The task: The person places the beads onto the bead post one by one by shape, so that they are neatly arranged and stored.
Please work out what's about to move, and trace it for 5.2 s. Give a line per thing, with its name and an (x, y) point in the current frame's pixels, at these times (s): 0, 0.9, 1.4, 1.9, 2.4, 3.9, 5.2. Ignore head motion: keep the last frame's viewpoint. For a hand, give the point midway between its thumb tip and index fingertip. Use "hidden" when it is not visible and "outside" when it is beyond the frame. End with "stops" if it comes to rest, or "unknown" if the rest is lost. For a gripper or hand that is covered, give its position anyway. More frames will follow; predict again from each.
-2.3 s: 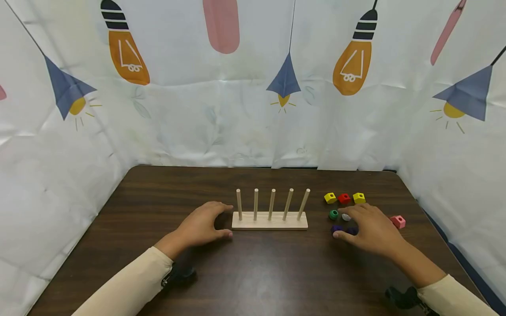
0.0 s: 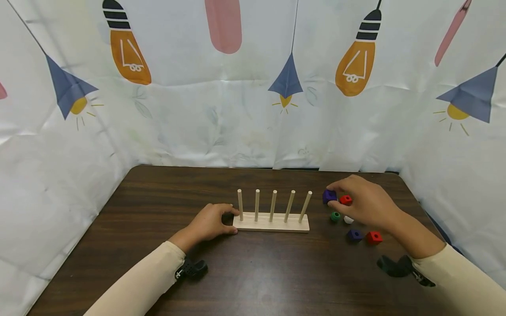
purple cube bead: (330, 197) (310, 185) (296, 186) (281, 187) (269, 186) (242, 187) (239, 193)
right hand: (324, 201) (303, 187) (289, 188) (274, 190) (260, 189) (231, 190) (228, 194)

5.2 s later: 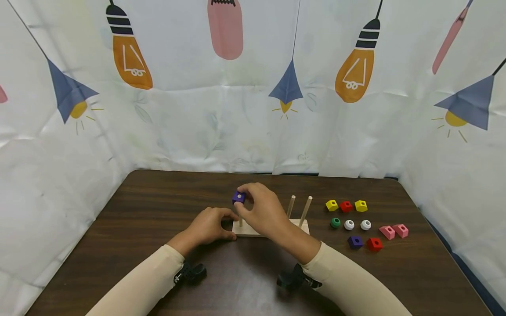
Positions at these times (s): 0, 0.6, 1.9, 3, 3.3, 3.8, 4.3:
purple cube bead: (239, 198) (239, 206) (241, 222) stops
right hand: (228, 199) (238, 196) (238, 214) (281, 245) (309, 239) (342, 240) (346, 245)

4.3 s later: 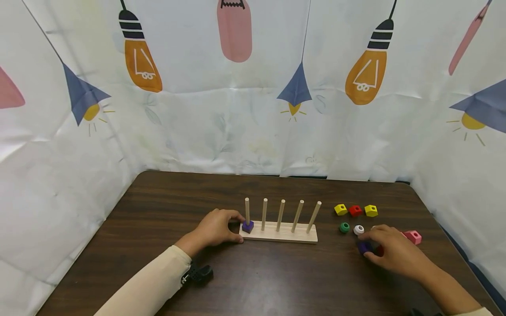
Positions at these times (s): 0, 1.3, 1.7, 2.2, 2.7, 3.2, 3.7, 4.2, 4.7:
purple cube bead: (364, 247) (338, 222) (336, 209) (330, 197) (314, 195) (302, 195) (290, 195) (277, 195) (266, 195)
right hand: (356, 251) (330, 226) (329, 211) (321, 198) (304, 197) (291, 198) (278, 198) (266, 198) (253, 197)

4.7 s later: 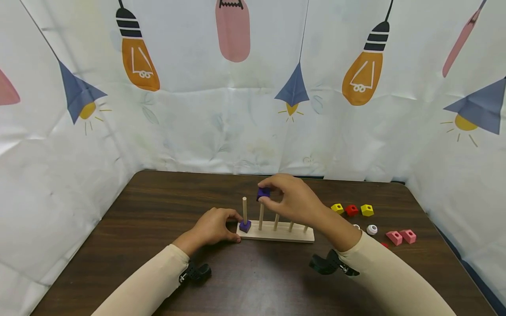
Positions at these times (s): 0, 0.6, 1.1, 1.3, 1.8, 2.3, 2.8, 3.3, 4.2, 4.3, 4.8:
purple cube bead: (263, 194) (250, 193) (246, 195) (244, 198) (244, 205) (245, 214) (245, 220) stops
right hand: (251, 197) (237, 195) (232, 198) (231, 200) (233, 199) (246, 202) (244, 211) (252, 228) (321, 238) (330, 239) (363, 242)

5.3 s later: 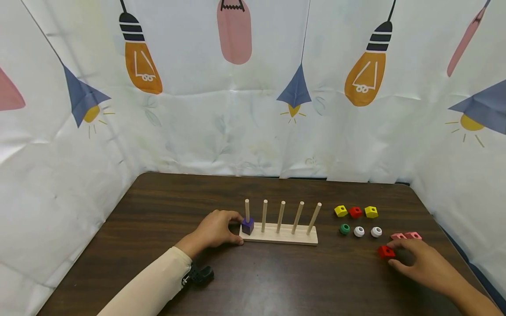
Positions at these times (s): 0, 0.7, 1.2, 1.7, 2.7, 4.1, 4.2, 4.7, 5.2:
red cube bead: (387, 252) (373, 252) (351, 243) (340, 227) (328, 199) (289, 196) (286, 196) (275, 196) (262, 195)
right hand: (384, 261) (369, 258) (348, 248) (337, 232) (325, 204) (283, 201) (280, 202) (269, 201) (256, 200)

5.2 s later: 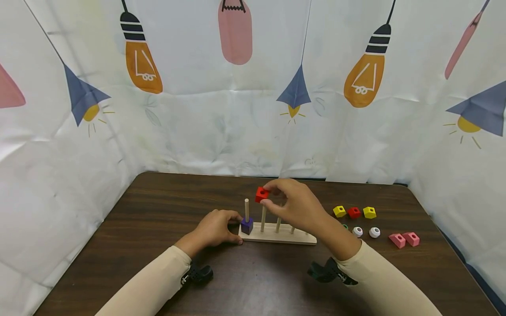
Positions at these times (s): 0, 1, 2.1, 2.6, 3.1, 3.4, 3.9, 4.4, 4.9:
red cube bead: (262, 195) (247, 196) (246, 205) (247, 217) stops
right hand: (256, 199) (239, 200) (241, 201) (248, 206) (248, 213) (252, 224) (273, 248) (301, 248) (330, 233)

